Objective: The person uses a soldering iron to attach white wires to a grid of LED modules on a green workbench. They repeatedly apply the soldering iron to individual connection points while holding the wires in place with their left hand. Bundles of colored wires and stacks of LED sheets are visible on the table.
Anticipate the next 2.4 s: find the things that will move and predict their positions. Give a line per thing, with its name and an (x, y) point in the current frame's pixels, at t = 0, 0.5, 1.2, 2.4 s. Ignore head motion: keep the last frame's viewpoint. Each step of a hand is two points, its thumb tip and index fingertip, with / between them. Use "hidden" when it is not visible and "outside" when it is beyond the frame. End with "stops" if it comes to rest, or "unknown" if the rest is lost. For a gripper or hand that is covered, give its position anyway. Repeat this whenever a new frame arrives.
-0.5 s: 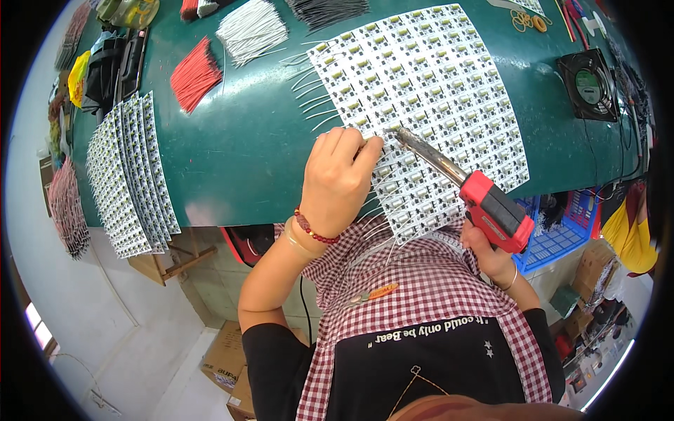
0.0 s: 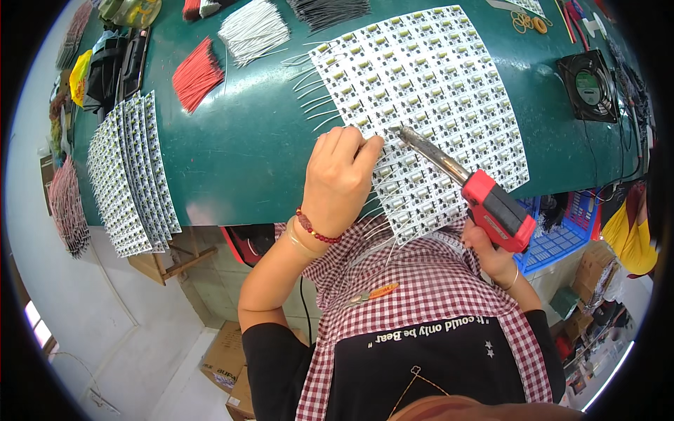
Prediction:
right hand: (464, 237)/(462, 213) (469, 232)/(467, 209) (463, 232)/(463, 227) (465, 222)/(465, 222)

